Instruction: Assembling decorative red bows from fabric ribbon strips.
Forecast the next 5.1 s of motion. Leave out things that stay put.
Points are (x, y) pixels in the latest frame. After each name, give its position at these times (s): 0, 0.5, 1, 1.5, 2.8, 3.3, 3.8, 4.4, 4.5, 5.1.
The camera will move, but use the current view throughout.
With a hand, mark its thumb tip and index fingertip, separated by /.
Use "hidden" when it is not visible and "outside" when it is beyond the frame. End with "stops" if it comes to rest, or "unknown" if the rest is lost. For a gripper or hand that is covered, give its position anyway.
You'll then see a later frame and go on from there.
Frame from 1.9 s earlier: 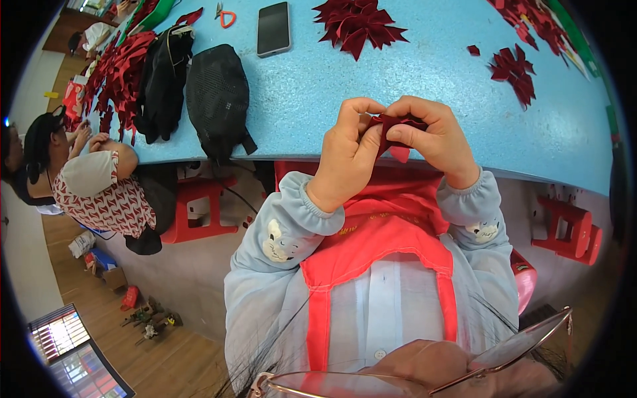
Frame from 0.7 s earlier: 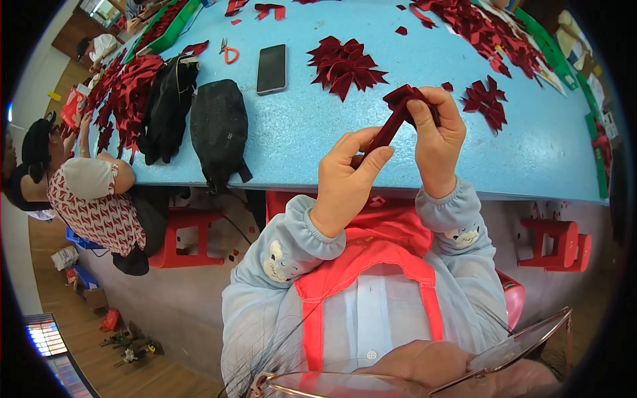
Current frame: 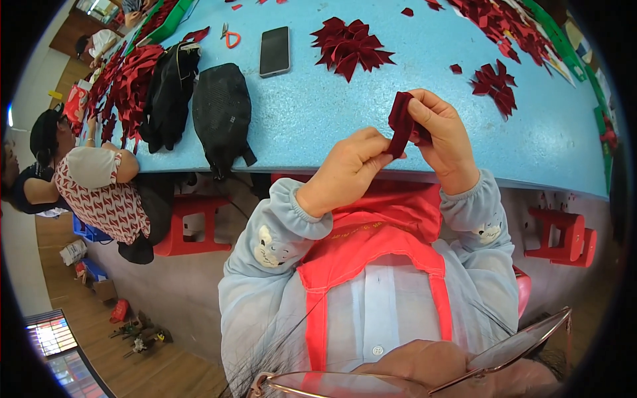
dark red velvet ribbon strip: (403, 123) (386, 134) (378, 160) (372, 149) (390, 129) (412, 134) (411, 127) (402, 120) (401, 122) (394, 130)
left hand: (388, 154)/(395, 148) (369, 158)/(376, 150) (362, 157)/(375, 141) (362, 136)/(371, 120) (391, 119)/(401, 93) (412, 160)/(425, 152) (393, 201)/(398, 195) (393, 159)/(398, 128) (389, 161)/(399, 137) (382, 169)/(397, 149)
right hand: (416, 102)/(405, 102) (394, 121)/(385, 120) (385, 150)/(380, 152) (385, 174)/(381, 170) (388, 161)/(386, 153) (403, 143)/(403, 129) (418, 112)/(416, 100) (410, 109)/(408, 94) (410, 109)/(408, 94) (404, 117)/(399, 103)

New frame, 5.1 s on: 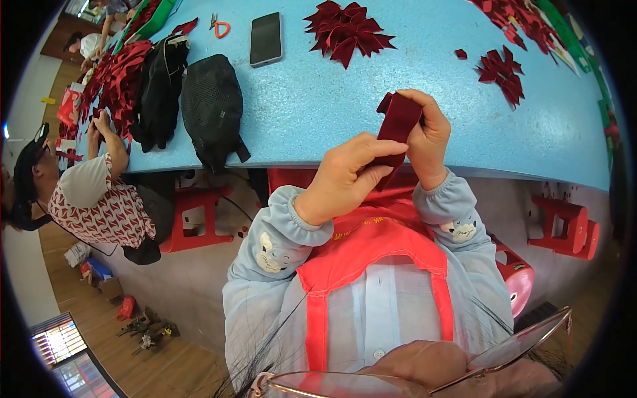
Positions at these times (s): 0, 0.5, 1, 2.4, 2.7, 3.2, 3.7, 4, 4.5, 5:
dark red velvet ribbon strip: (397, 123) (400, 122) (391, 132) (363, 135) (363, 143) (357, 141) (345, 146) (339, 161) (334, 156) (342, 145)
left hand: (384, 166)/(401, 146) (383, 156)/(392, 139) (379, 165)/(385, 151) (345, 160)/(332, 135) (353, 169)/(356, 135) (345, 164)/(358, 140) (334, 153)/(345, 140) (331, 147)/(343, 141) (321, 137)/(336, 137) (321, 138)/(333, 129)
right hand: (407, 108)/(402, 93) (414, 120)/(406, 102) (410, 97)/(405, 84) (375, 114)/(367, 102) (379, 124)/(366, 115) (366, 129)/(356, 121) (357, 144)/(346, 136) (353, 160)/(344, 153) (350, 166)/(345, 163) (348, 148)/(343, 146)

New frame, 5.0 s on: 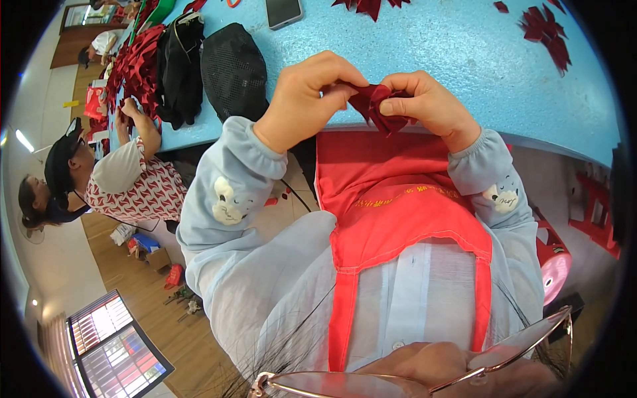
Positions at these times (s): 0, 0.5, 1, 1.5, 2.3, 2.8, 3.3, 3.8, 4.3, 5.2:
dark red velvet ribbon strip: (377, 105) (383, 104) (387, 106) (384, 103) (387, 99) (390, 101) (387, 106) (381, 102) (386, 93) (384, 91)
left hand: (352, 98)/(365, 88) (353, 107)/(375, 104) (358, 123)/(384, 119) (358, 130)/(385, 118) (369, 118)/(385, 106) (377, 114)/(381, 110) (370, 115)/(372, 113) (364, 113)/(371, 107) (365, 102)/(381, 96) (372, 96)/(375, 94)
right hand: (384, 109)/(379, 107) (387, 96)/(379, 95) (388, 97)/(381, 98) (386, 94)/(379, 95) (383, 89)/(392, 85) (384, 88)/(392, 84) (398, 94)/(396, 87) stops

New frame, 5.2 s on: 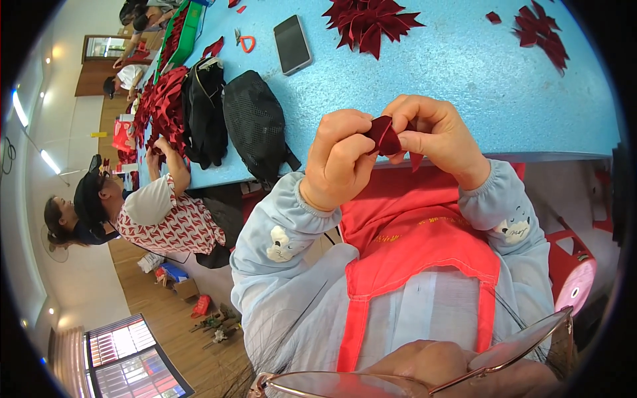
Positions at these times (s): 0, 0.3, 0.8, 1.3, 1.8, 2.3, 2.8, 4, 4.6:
dark red velvet ribbon strip: (384, 135) (387, 133) (393, 123) (398, 107) (388, 119) (382, 130) (385, 136) (387, 141) (396, 140)
left hand: (375, 140)/(374, 141) (374, 137)/(376, 136) (382, 133)/(386, 124) (371, 141)/(364, 132) (382, 131)/(383, 126) (383, 136)/(389, 130) (386, 149)/(390, 141) (386, 155)/(386, 146) (389, 149)/(384, 138)
right hand: (398, 139)/(397, 133) (400, 132)/(396, 129) (402, 120)/(394, 117) (412, 102)/(403, 101) (408, 118)/(402, 114) (411, 124)/(406, 121) (409, 134)/(406, 131) (411, 138)/(407, 132) (416, 131)/(405, 122)

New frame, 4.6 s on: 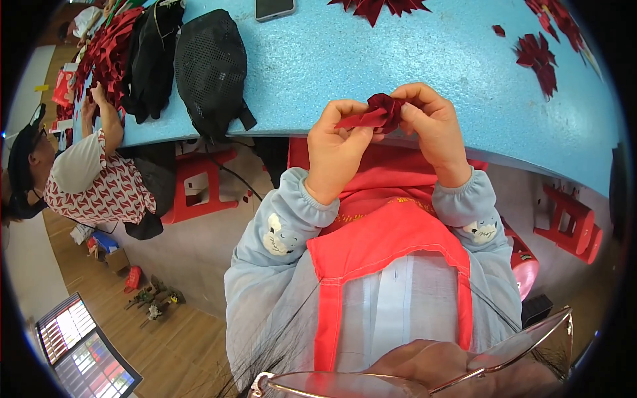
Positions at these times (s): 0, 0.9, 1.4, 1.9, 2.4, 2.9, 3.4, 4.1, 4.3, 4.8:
dark red velvet ribbon strip: (379, 112) (392, 123) (394, 125) (382, 112) (381, 113) (387, 117) (388, 114) (389, 105) (386, 108) (385, 116)
left hand: (371, 120)/(367, 108) (378, 152)/(388, 141) (379, 135)/(378, 127) (372, 113)/(371, 109) (362, 105)/(372, 108) (370, 119)/(380, 98) (368, 123)/(392, 115) (379, 107)/(383, 95) (371, 120)/(383, 105) (373, 138)/(392, 123)
right hand: (404, 108)/(393, 95) (410, 115)/(406, 105) (412, 112)/(409, 104) (404, 106)/(400, 101) (404, 106)/(402, 101) (409, 102)/(405, 92) (407, 99)/(402, 88) (407, 102)/(403, 83) (409, 101)/(404, 83) (408, 103)/(402, 94)

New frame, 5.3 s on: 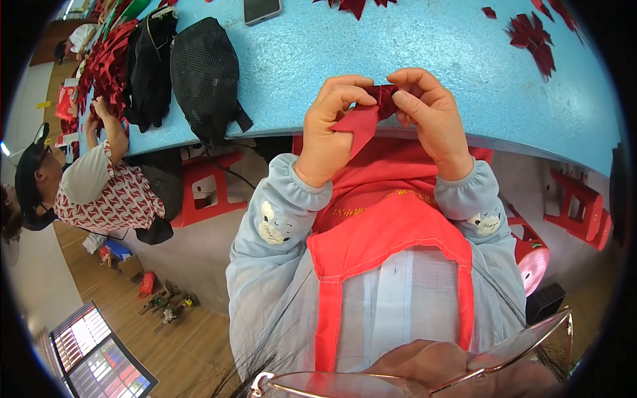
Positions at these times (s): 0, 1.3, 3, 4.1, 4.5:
dark red velvet ribbon strip: (374, 105) (382, 101) (389, 119) (361, 42) (382, 73)
left hand: (369, 120)/(373, 105) (364, 119)/(375, 104) (368, 115)/(367, 108) (257, 47)/(268, 47) (253, 66)/(243, 61)
right hand: (399, 93)/(392, 82) (391, 117)/(387, 81) (417, 119)/(410, 111) (462, 67)/(459, 56) (511, 74)/(513, 67)

